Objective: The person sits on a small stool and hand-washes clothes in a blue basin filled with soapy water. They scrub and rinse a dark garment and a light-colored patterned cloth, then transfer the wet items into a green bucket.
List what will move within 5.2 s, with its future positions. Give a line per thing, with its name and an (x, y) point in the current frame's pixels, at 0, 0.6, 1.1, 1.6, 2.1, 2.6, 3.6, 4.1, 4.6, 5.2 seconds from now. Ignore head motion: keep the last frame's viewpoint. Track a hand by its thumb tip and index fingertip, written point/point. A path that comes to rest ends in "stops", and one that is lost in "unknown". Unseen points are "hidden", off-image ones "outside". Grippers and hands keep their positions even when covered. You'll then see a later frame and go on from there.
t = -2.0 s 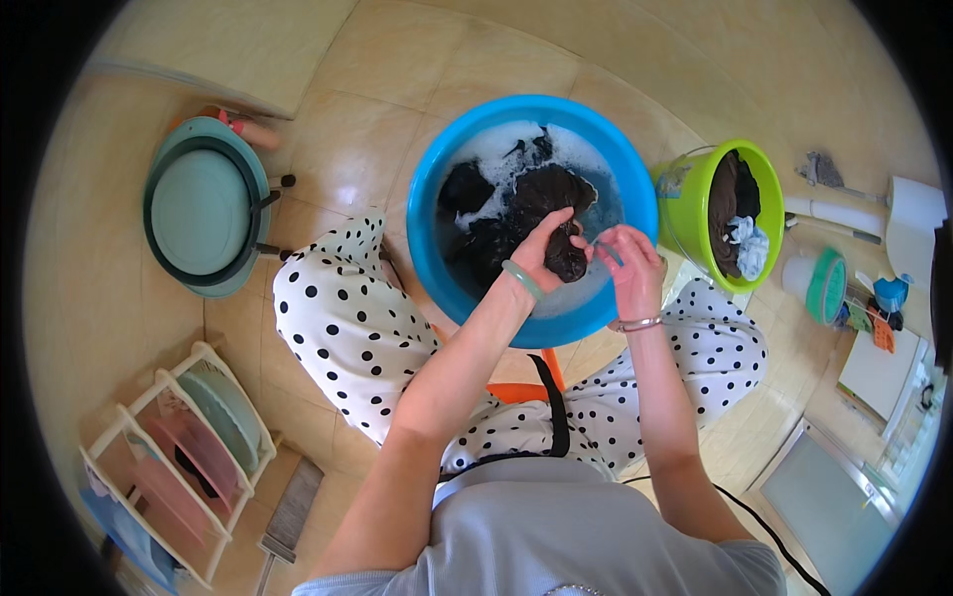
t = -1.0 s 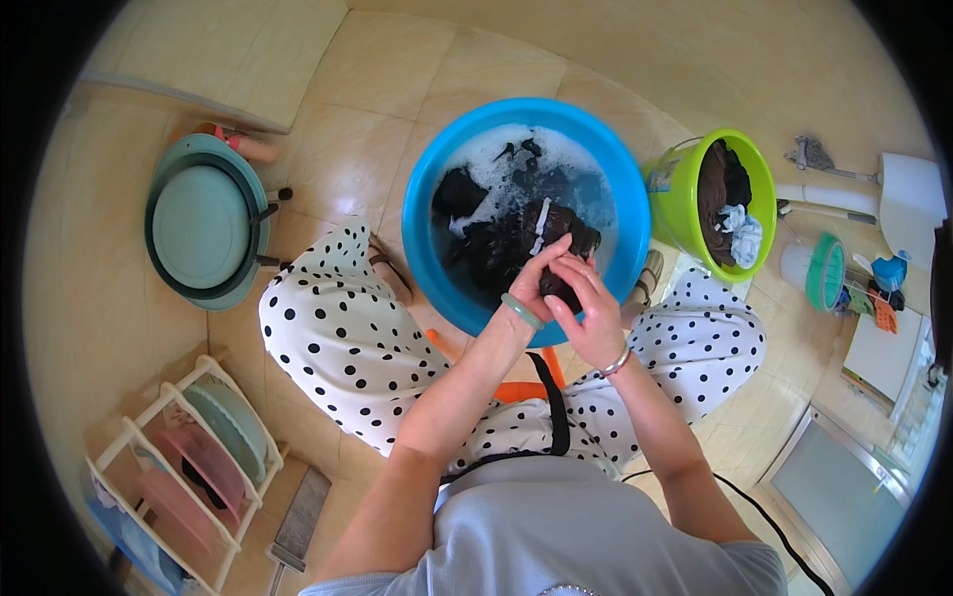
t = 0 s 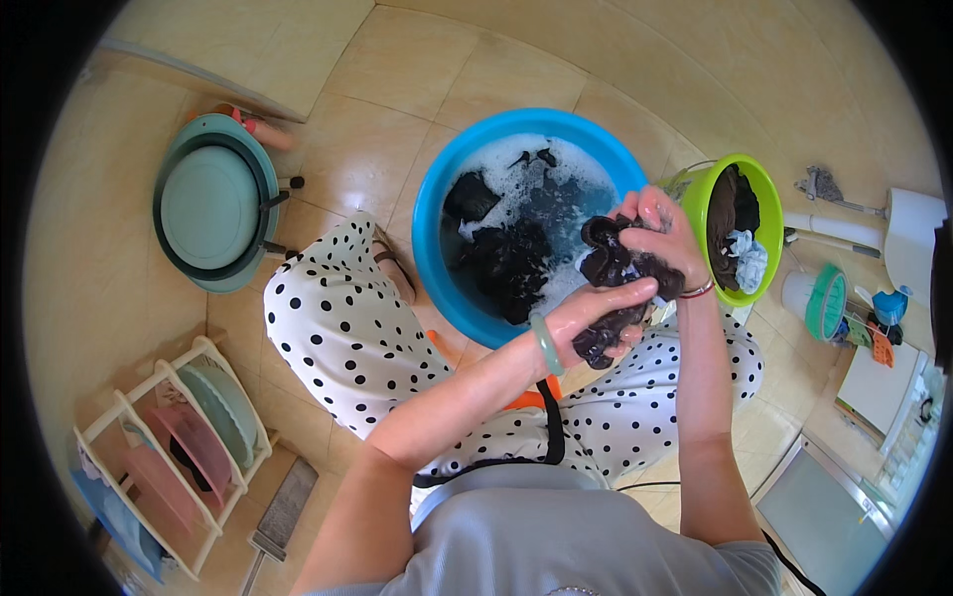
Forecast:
dark brown garment: (622, 277) (595, 240) (620, 259) (630, 287) (623, 265) (582, 250) (636, 230) (781, 242) (748, 201) (753, 215)
left hand: (645, 277)/(651, 304) (621, 273)/(587, 253) (592, 223)/(679, 264) (612, 255)/(667, 309) (651, 282)/(630, 296) (600, 270)/(589, 253) (634, 220)/(624, 201) (784, 249)/(775, 200) (627, 204)/(623, 191) (497, 252)/(494, 240)
right hand: (624, 237)/(651, 224) (593, 213)/(580, 193) (709, 236)/(666, 179) (696, 213)/(682, 226) (646, 175)/(644, 217) (590, 176)/(586, 213) (676, 199)/(670, 198) (827, 253)/(821, 247) (729, 214)/(742, 206) (520, 245)/(538, 237)

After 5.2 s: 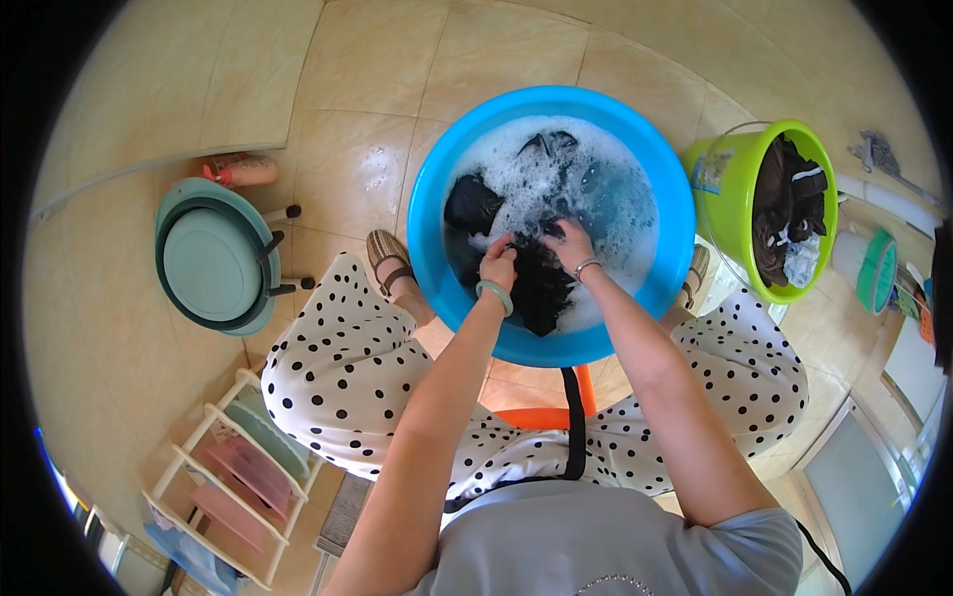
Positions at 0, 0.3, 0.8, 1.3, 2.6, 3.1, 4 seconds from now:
black garment: (529, 271) (534, 253) (533, 247) (529, 285) (551, 287) (561, 237) (531, 203)
left hand: (514, 250)/(510, 234) (522, 246)/(525, 252) (510, 271)/(507, 260) (529, 283)/(510, 257) (522, 274)/(517, 250) (503, 223)/(501, 193) (575, 227)/(564, 204)
right hand: (538, 238)/(558, 223) (548, 252)/(559, 252) (544, 288)/(547, 275) (675, 279)/(671, 265) (624, 308)/(618, 305) (622, 237)/(638, 201) (585, 216)/(605, 194)

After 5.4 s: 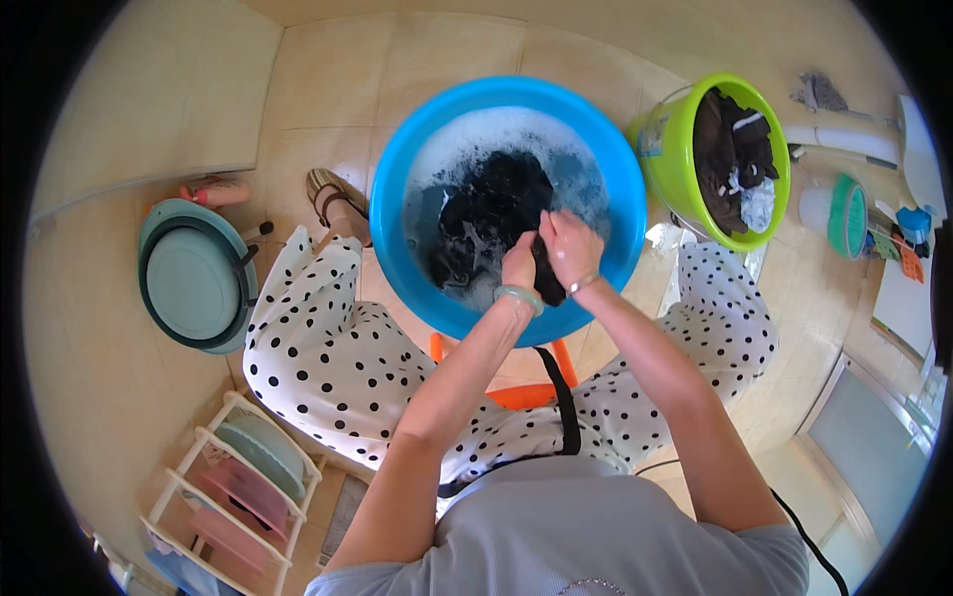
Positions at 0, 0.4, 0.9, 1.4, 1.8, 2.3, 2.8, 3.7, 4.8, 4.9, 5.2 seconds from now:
black garment: (499, 216) (501, 211) (501, 213) (497, 212) (477, 210) (497, 205) (510, 218) (524, 221) (467, 313) stops
left hand: (529, 230)/(543, 235) (527, 234)/(547, 233) (529, 240)/(544, 239) (529, 240)/(544, 238) (504, 254)/(516, 255) (518, 230)/(536, 236) (586, 258)/(586, 255) (563, 220)/(556, 238) (173, 353)/(188, 261) (160, 386)/(162, 298) (216, 510)/(201, 478)
right hand: (543, 224)/(550, 238) (540, 204)/(548, 221) (540, 210)/(547, 230) (537, 208)/(543, 229) (483, 282)/(495, 288) (509, 262)/(517, 274) (575, 206)/(581, 210) (587, 214)/(578, 218) (271, 161)/(203, 188) (198, 210)/(158, 232) (160, 454)/(171, 468)

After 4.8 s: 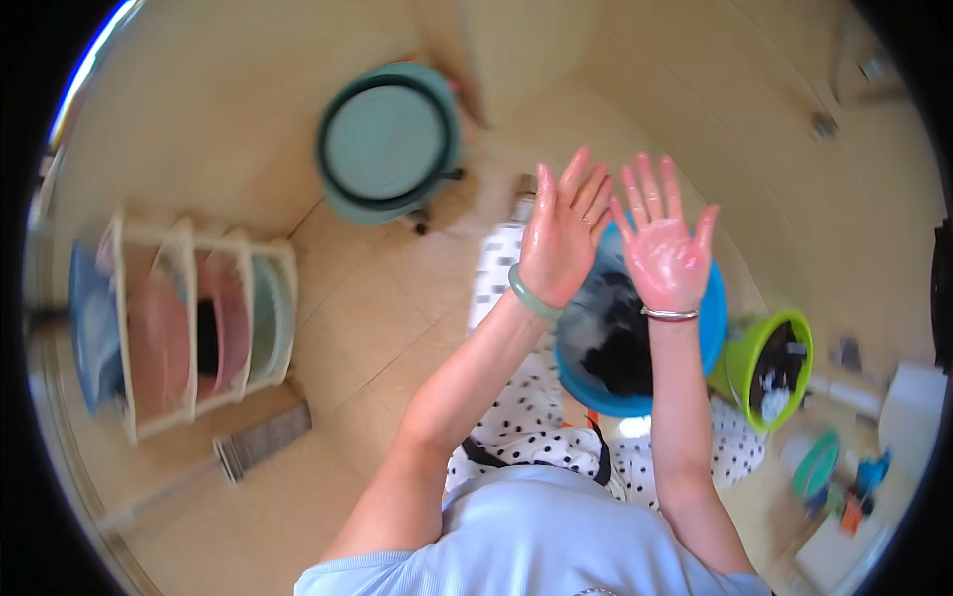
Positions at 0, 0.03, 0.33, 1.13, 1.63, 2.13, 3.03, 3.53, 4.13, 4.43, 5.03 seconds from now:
pink plastic basin: (222, 331) (222, 331) (222, 331) (227, 321) (246, 341) (309, 308) (354, 245) (334, 224) (286, 282) (267, 313) (219, 323)
black garment with straps: (207, 337) (207, 337) (207, 337) (207, 337) (236, 360) (289, 321) (325, 372) (361, 396) (368, 386) (348, 406) (297, 379)
left hand: (545, 171)/(591, 155) (509, 166)/(560, 143) (258, 289)/(277, 252) (225, 345)/(242, 339) (276, 395)/(283, 397) (302, 392)/(279, 397) (285, 368)/(287, 346) (305, 336)/(335, 328) (319, 353)/(335, 343) (299, 365)/(313, 349) (239, 357)/(244, 344)
right hand: (723, 207)/(665, 161) (709, 188)/(643, 142) (383, 182)/(320, 205) (315, 258)/(294, 287) (311, 309)/(325, 307) (374, 318)/(377, 311) (427, 273)/(429, 258) (411, 271)/(416, 263) (354, 321)/(382, 281) (335, 385)/(340, 335) (297, 364)/(284, 332)

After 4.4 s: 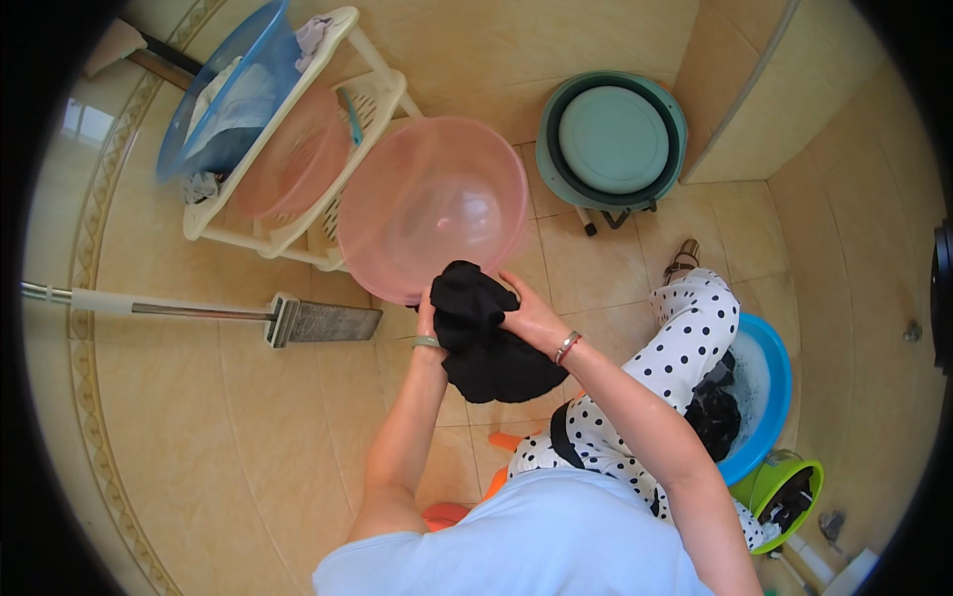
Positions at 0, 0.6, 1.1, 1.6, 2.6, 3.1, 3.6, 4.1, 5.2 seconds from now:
pink plastic basin: (433, 212) (364, 192) (349, 193) (373, 186) stops
black garment with straps: (488, 340) (445, 287) (453, 291) (422, 204) (481, 222) (783, 339) (681, 394) (679, 413) (679, 413)
pale green floral cloth: (228, 107) (228, 107) (228, 107) (228, 107) (190, 30) (798, 271) (783, 356) (734, 394) (700, 414)
left hand: (440, 276)/(463, 270) (369, 234)/(382, 226) (330, 233)/(342, 223) (304, 145)/(345, 122) (118, 64)/(140, 46) (787, 138)/(810, 160) (809, 309)/(808, 312) (745, 351)/(757, 349) (679, 388)/(683, 375)
right hand: (484, 314)/(501, 272) (460, 274)/(459, 237) (495, 268)/(492, 240) (442, 220)/(449, 188) (530, 199)/(522, 167) (850, 328)/(844, 296) (681, 403)/(694, 390) (762, 408)/(773, 397) (732, 385)/(742, 384)

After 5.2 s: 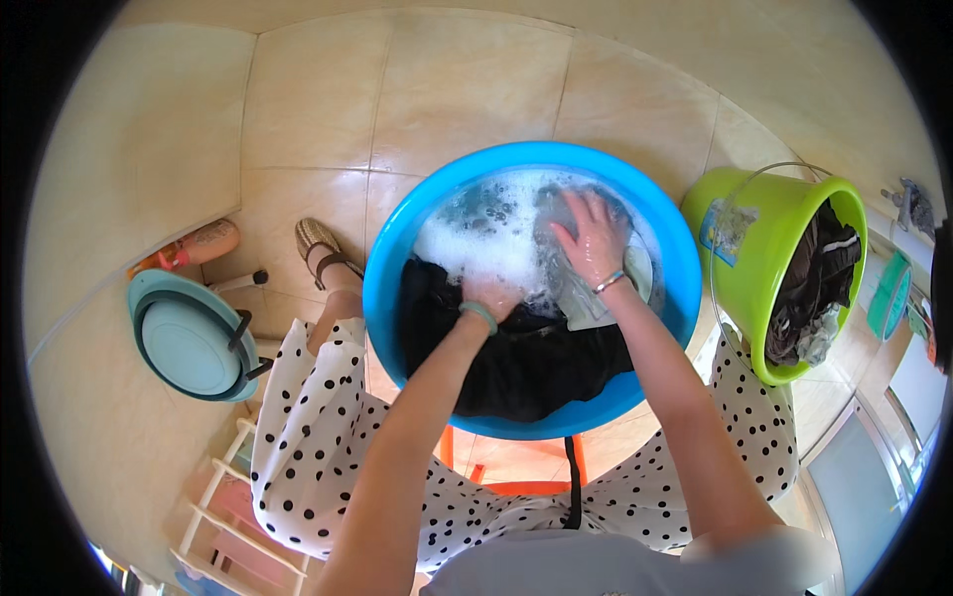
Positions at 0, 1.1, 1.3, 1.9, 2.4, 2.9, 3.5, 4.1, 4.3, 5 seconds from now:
pale green floral cloth: (584, 265) (560, 259) (549, 266) (532, 281) (572, 291) (561, 303) (565, 339) (563, 363) (588, 355) (579, 327)
left hand: (522, 291)/(511, 264) (496, 259)/(494, 253) (515, 253)/(510, 229) (505, 266)/(509, 241) (529, 244)/(550, 253) (534, 327)/(558, 316) (532, 285)/(529, 281) (490, 291)/(541, 281) (506, 299)/(523, 285) (533, 341)/(532, 334)
right hand: (558, 223)/(570, 198) (624, 262)/(629, 227) (571, 252)/(573, 219) (552, 233)/(546, 221) (576, 357)/(579, 343) (588, 262)/(603, 253) (579, 414)/(588, 414) (641, 346)/(639, 344) (705, 342)/(682, 333) (613, 325)/(636, 278)

